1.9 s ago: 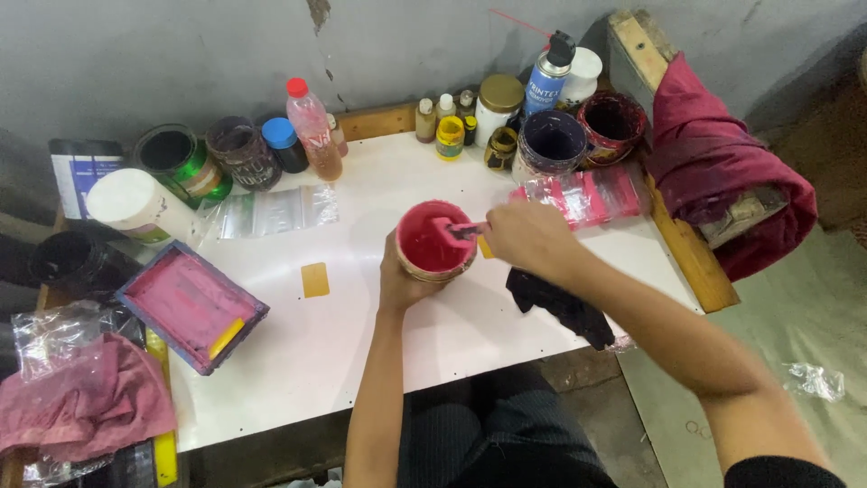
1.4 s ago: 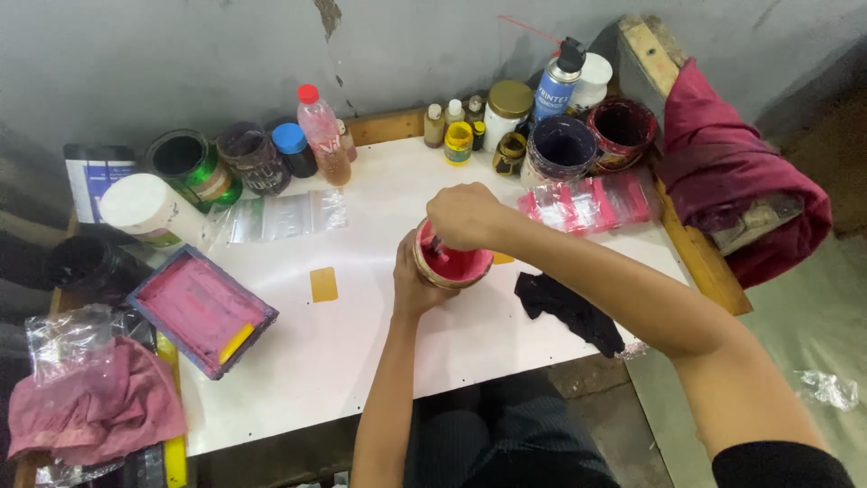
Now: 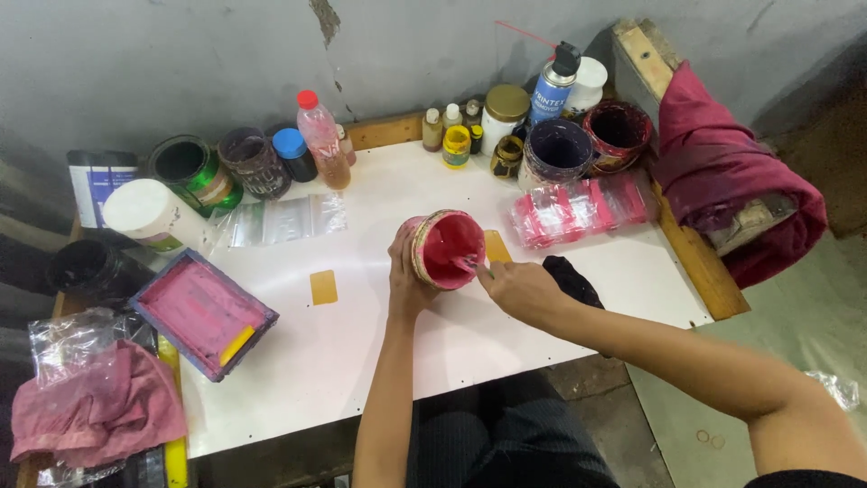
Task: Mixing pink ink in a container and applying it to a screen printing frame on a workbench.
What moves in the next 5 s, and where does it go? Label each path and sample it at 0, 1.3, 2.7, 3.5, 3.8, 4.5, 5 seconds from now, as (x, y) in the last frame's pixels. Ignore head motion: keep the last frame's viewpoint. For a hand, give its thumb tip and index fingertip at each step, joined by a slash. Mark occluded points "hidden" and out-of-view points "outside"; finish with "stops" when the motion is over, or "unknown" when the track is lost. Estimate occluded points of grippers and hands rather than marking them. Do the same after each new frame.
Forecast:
green-handled spatula: (470, 267) (449, 266) (477, 257) (498, 260) (495, 281) (463, 266) (475, 222)
left hand: (461, 273)/(414, 231) (449, 267)/(385, 226) (449, 268)/(418, 235) (442, 259)/(414, 234) (442, 260)/(419, 236) (458, 268)/(403, 234) (472, 287)/(418, 236)
right hand: (498, 277)/(493, 280) (467, 278)/(461, 275) (507, 286)/(503, 273) (535, 287)/(529, 287) (523, 293)/(527, 305) (488, 278)/(481, 293) (492, 205)/(502, 206)

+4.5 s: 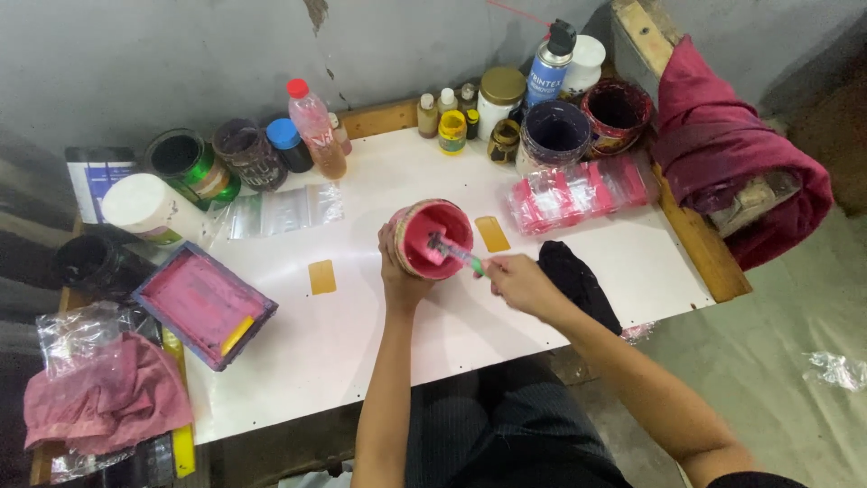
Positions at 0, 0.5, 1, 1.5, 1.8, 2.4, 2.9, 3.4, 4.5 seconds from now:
green-handled spatula: (459, 253) (471, 209) (451, 228) (443, 222) (445, 226) (444, 262) (459, 233) (458, 255) (456, 244)
left hand: (455, 256)/(398, 222) (469, 275)/(413, 224) (462, 274)/(408, 222) (460, 265)/(397, 225) (460, 269)/(395, 226) (460, 267)/(402, 226) (466, 269)/(410, 223) (466, 265)/(412, 223) (453, 251)/(380, 219)
right hand: (484, 265)/(478, 280) (487, 191)/(498, 192) (465, 219)/(472, 221) (466, 229)/(464, 238) (473, 237)/(470, 241) (471, 268)/(471, 275) (490, 244)/(480, 243) (478, 255)/(478, 262) (495, 256)/(491, 250)

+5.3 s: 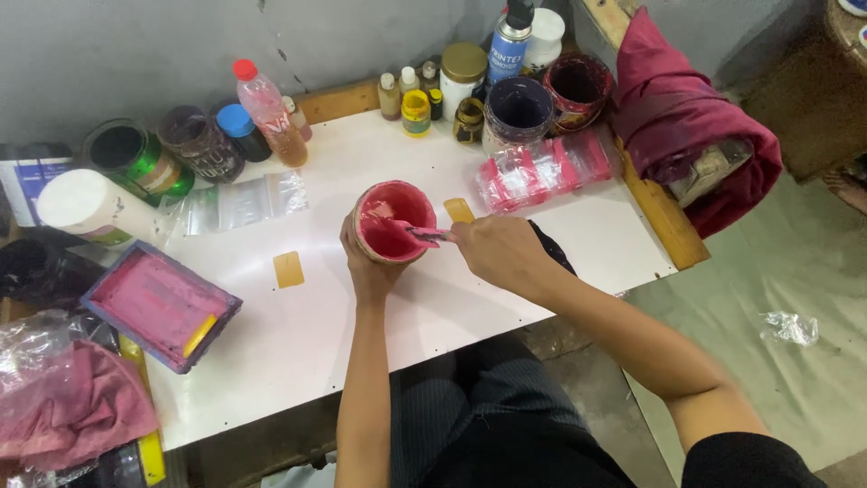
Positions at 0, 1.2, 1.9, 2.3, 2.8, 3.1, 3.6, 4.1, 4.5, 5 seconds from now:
pink ink tub: (394, 224) (360, 165) (346, 118) stops
green-handled spatula: (424, 233) (397, 139) (363, 103) stops
black cloth: (553, 249) (454, 240) (399, 170) (347, 192) (338, 261) (322, 236) (382, 269) (525, 253) stops
left hand: (422, 243)/(353, 210) (391, 191)/(330, 172) (311, 236)/(320, 258) (302, 233)/(321, 259) (253, 245)/(266, 248) (245, 256)/(265, 257) (280, 238)/(288, 241) (295, 233)/(299, 244) (285, 211)/(272, 205) (282, 215)/(267, 207)
right hand: (460, 237)/(467, 242) (450, 279)/(437, 265) (381, 185)/(392, 161) (333, 206)/(338, 183) (344, 306)/(325, 293) (325, 271)/(310, 254) (383, 302)/(365, 280) (519, 252)/(508, 245) (351, 224)/(346, 212) (281, 198)/(280, 190)

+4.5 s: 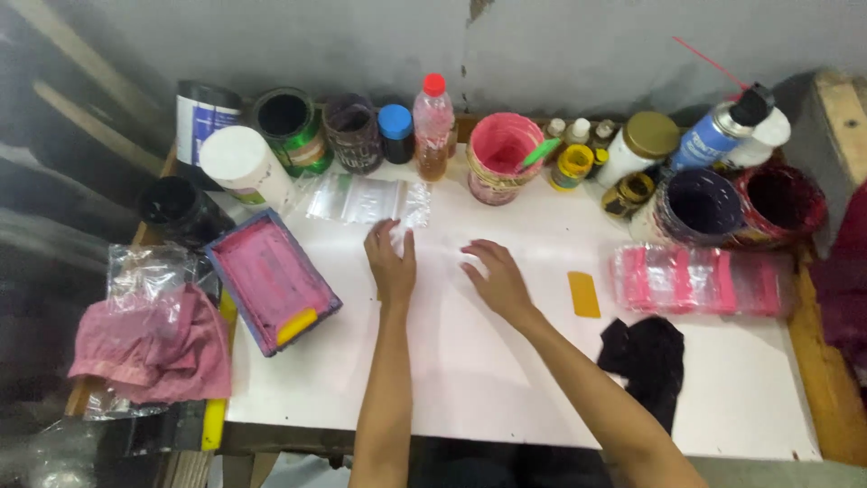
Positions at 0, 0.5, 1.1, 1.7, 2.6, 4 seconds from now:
clear plastic bag: hidden (414, 198) (410, 206) (412, 205) (417, 214) (438, 248)
left hand: (409, 231)/(399, 221) (403, 232)/(392, 220) (405, 231)/(403, 229) (397, 227)/(399, 222) (400, 218)/(399, 221) (372, 226)/(350, 218)
right hand: (465, 265)/(464, 251) (405, 211)/(405, 202) (409, 205)/(412, 202) (417, 204)/(412, 201) (433, 218)/(428, 232) (505, 254)/(504, 250)

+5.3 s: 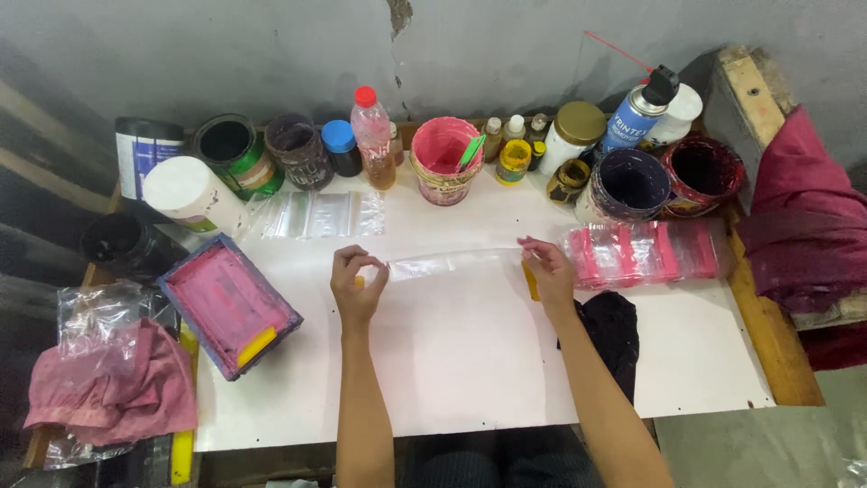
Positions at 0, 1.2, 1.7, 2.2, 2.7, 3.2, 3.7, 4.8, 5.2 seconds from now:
clear plastic bag: (452, 264) (455, 241) (455, 245) (458, 249) stops
left hand: (385, 261)/(378, 266) (388, 257)/(386, 240) (389, 259)/(387, 244) (392, 268)/(389, 251) (389, 270)/(387, 250) (392, 264)/(390, 248) (415, 266)/(415, 256) (428, 270)/(414, 242) (403, 262)/(375, 247)

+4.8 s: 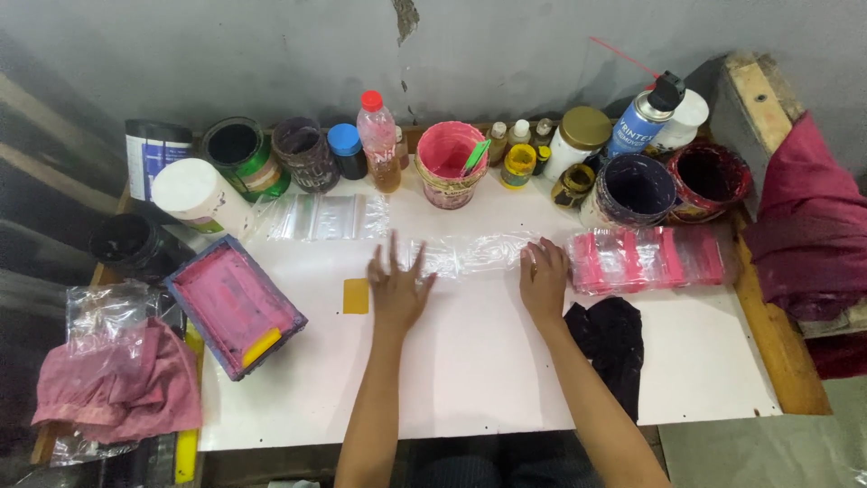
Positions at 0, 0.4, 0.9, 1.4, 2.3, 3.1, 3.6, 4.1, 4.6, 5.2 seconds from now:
screen printing frame with pink mesh: (236, 306) (236, 306) (236, 306) (236, 306) (228, 302) (498, 256) (509, 259) (509, 258) (518, 256) (523, 257)
yellow squeegee: (260, 347) (260, 347) (260, 347) (260, 347) (269, 351) (507, 315) (518, 314) (518, 313) (526, 305) (530, 307)
left hand: (435, 273)/(422, 245) (411, 265)/(383, 249) (423, 262)/(402, 243) (384, 299)/(373, 297) (216, 370)/(192, 347) (480, 313)/(459, 280) (500, 316)/(476, 278) (494, 306)/(478, 273) (494, 301)/(482, 272) (503, 303)/(489, 272)
right hand: (522, 253)/(528, 245) (523, 252)/(530, 246) (525, 252)/(531, 245) (490, 263)/(488, 268) (295, 325)/(295, 302) (534, 318)/(545, 287) (544, 314)/(554, 289) (542, 309)/(549, 286) (559, 299)/(559, 281) (562, 298)/(563, 282)

